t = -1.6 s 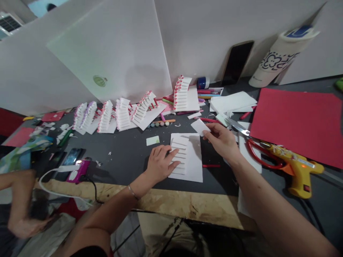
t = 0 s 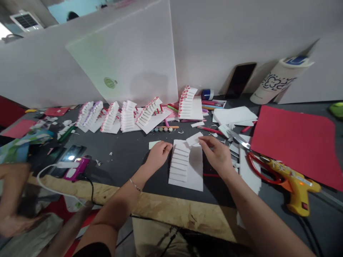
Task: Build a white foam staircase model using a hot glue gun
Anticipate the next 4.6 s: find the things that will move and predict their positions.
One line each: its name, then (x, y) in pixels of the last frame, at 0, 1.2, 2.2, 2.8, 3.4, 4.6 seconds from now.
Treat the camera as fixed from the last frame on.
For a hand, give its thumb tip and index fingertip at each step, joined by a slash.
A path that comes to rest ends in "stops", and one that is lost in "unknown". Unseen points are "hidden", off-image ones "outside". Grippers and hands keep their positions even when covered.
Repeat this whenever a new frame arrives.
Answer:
yellow hot glue gun: (296, 183) (296, 183) (296, 183) (328, 188) (257, 156) (243, 149)
left hand: (170, 146)/(172, 148) (179, 147)/(176, 151) (179, 147)/(177, 148) (179, 147)/(177, 149) (177, 148)/(177, 149) (181, 149)/(182, 153)
right hand: (200, 142)/(198, 140) (194, 142)/(196, 139) (273, 173)/(284, 180) (303, 192)/(308, 190) (237, 162)/(238, 158) (222, 152)/(220, 152)

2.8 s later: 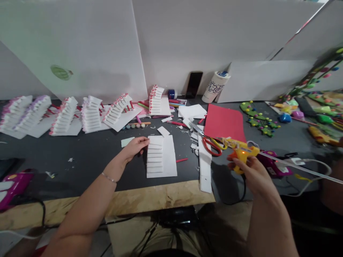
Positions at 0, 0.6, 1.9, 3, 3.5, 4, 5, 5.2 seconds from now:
yellow hot glue gun: (241, 151) (205, 138) (196, 134) (170, 147) (167, 150) stops
plain white foam staircase on base: (161, 156) (160, 158) (160, 159) (162, 164) stops
left hand: (152, 142)/(150, 145) (151, 143)/(151, 144) (155, 143)/(156, 146) (154, 148)/(152, 146) stops
right hand: (232, 157)/(234, 156) (196, 144)/(197, 142) (186, 139)/(185, 140) (167, 151)/(170, 161) (164, 155)/(173, 166) (165, 155)/(173, 166) (163, 155)/(176, 171) (164, 156)/(176, 170)

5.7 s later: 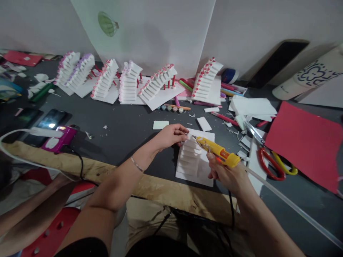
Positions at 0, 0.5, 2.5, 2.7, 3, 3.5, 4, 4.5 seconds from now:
yellow hot glue gun: (219, 152) (221, 153) (236, 158) (237, 158) (266, 151) (268, 152) (263, 152) (258, 154)
right hand: (205, 153)/(212, 171) (206, 155)/(214, 172) (220, 159)/(226, 175) (221, 159)/(228, 173) (269, 141)/(248, 152) (264, 146)/(252, 147) (264, 156)/(255, 153) (249, 157)/(250, 168)

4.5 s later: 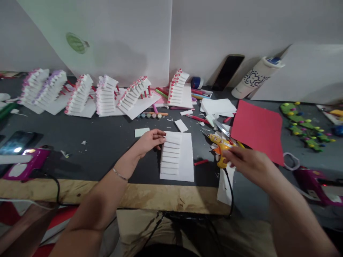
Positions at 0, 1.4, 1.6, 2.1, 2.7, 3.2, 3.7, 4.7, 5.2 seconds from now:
white foam step piece: (181, 126) (175, 135) stops
right hand: (220, 151)/(223, 160) (181, 132)/(180, 132) (181, 132)/(181, 132) (181, 132)/(181, 131) (181, 132)/(180, 131) (181, 131)/(180, 130) (181, 131)/(180, 130) (180, 131)/(180, 131) (219, 136)/(216, 143)

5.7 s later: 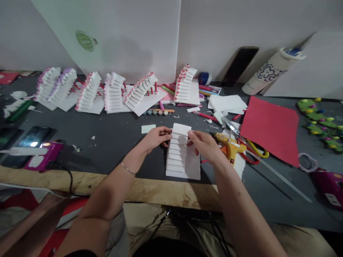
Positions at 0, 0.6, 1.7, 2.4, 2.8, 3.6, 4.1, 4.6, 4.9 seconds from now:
yellow hot glue gun: (232, 146) (232, 146) (232, 146) (232, 146) (232, 146) (232, 146) (233, 147) (241, 149) (246, 151)
left hand: (174, 138)/(172, 135) (175, 134)/(173, 136) (176, 132)/(172, 137) (166, 134)/(168, 135) (169, 140)/(166, 146) (171, 146)/(168, 146) (173, 153)/(170, 147) (186, 136)/(184, 138) (207, 136)/(204, 138)
right hand: (187, 133)/(186, 139) (183, 133)/(187, 142) (184, 133)/(184, 141) (190, 130)/(189, 137) (189, 130)/(190, 136) (229, 152)/(235, 157) (229, 151)/(235, 153) (235, 160)/(234, 156) (238, 162)/(237, 157)

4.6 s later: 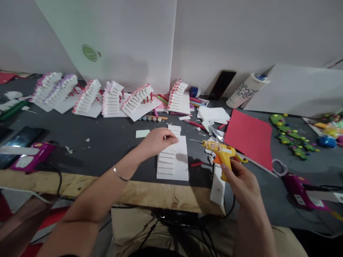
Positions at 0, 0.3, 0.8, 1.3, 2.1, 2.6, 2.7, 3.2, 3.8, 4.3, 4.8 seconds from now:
yellow hot glue gun: (222, 153) (225, 154) (258, 165) (275, 168) (192, 165) (183, 166) (183, 167) (182, 167) (184, 167) (187, 167) (191, 168)
left hand: (177, 140)/(175, 143) (194, 141)/(193, 143) (200, 113)/(199, 118) (179, 111)/(179, 113) (165, 155)/(163, 153) stops
right hand: (219, 163)/(219, 161) (221, 165)/(221, 161) (241, 172)/(243, 172) (246, 169)/(247, 172) (184, 170)/(185, 173) (178, 173)/(182, 178) (178, 173)/(182, 178) (177, 173)/(184, 181) (178, 174)/(185, 183) (181, 173)/(189, 183) (184, 172)/(190, 182)

